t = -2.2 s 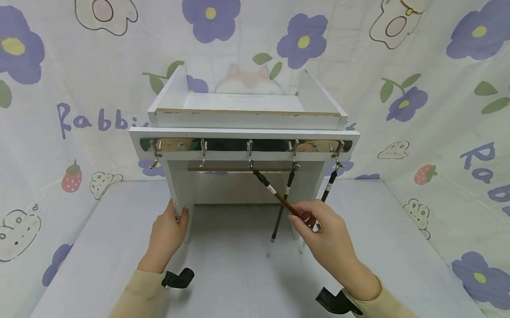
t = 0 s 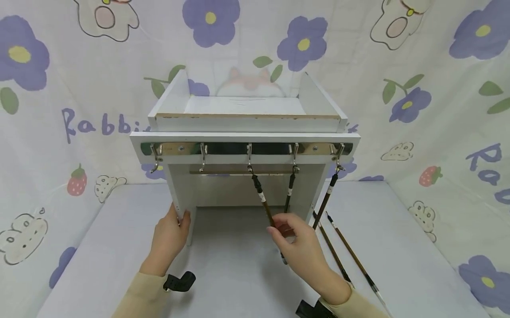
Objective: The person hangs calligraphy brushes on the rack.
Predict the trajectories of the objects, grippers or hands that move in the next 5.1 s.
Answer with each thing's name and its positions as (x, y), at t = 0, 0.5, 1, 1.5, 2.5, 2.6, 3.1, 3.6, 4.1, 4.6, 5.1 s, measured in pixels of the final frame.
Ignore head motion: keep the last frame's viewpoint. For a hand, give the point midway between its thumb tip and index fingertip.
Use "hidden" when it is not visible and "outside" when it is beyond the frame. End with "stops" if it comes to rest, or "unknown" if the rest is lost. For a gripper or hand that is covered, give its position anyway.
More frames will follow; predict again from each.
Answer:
brown calligraphy brush: (270, 217) (254, 215) (246, 210) stops
brown calligraphy brush: (355, 257) (355, 257) (355, 257) (355, 257) (355, 257) (355, 257) (355, 257) (347, 250) (349, 250) stops
right hand: (272, 220) (257, 220) (258, 222) (285, 231) (342, 227) (345, 226) (348, 233) (343, 238) stops

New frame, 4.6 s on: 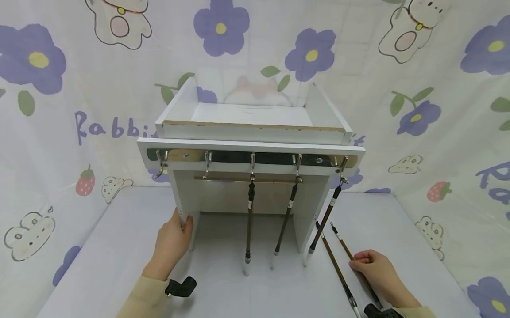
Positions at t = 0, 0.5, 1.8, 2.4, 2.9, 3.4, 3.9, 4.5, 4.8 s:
brown calligraphy brush: (355, 263) (354, 262) (356, 260) (364, 248) (362, 241) (367, 228) (372, 217) (338, 215) (320, 219)
right hand: (348, 251) (348, 251) (349, 247) (355, 236) (353, 228) (359, 219) (363, 211) (336, 213) (320, 217)

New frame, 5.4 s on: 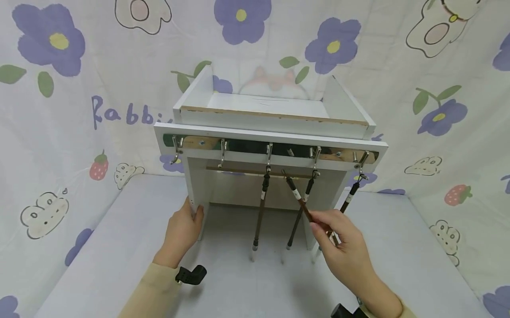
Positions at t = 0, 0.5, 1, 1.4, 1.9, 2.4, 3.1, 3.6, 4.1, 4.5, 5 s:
brown calligraphy brush: (309, 216) (290, 218) (274, 215) (257, 212) (255, 209) (256, 210) (249, 219) (248, 219) (242, 218) (231, 212) (226, 211)
right hand: (309, 216) (292, 217) (275, 213) (263, 211) (259, 208) (259, 209) (254, 223) (256, 227) (251, 226) (239, 222) (232, 218)

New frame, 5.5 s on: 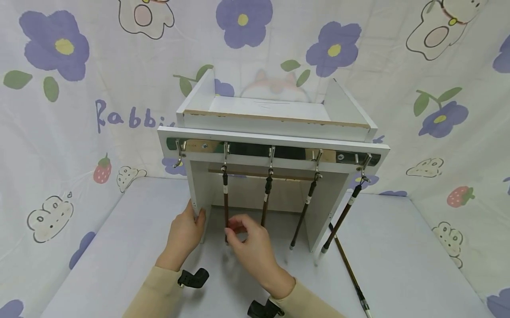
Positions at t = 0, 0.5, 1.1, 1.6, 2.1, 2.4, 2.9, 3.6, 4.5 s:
right hand: (234, 221) (238, 230) (272, 241) (292, 246) (311, 254) (319, 254) (331, 246) (339, 237) (340, 241)

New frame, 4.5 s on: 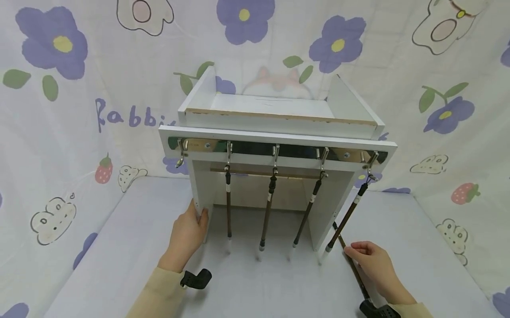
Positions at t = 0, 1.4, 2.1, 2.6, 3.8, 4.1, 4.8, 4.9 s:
brown calligraphy brush: (353, 266) (363, 252) (377, 230) (386, 226) (370, 226) (344, 222) (298, 220) (293, 220)
right hand: (343, 239) (357, 232) (377, 214) (386, 210) (349, 207) (327, 209) (292, 213) (288, 214)

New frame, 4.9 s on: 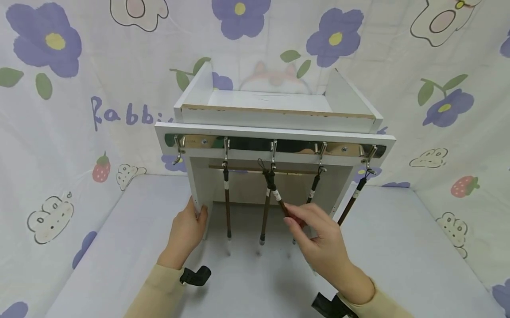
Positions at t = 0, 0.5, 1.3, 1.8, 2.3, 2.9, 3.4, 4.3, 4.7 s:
brown calligraphy brush: (288, 215) (265, 213) (228, 213) (220, 210) (222, 209) (225, 207) (229, 211) (211, 215) (206, 213)
right hand: (287, 209) (268, 211) (236, 210) (226, 206) (228, 205) (231, 203) (243, 216) (233, 233) (225, 229)

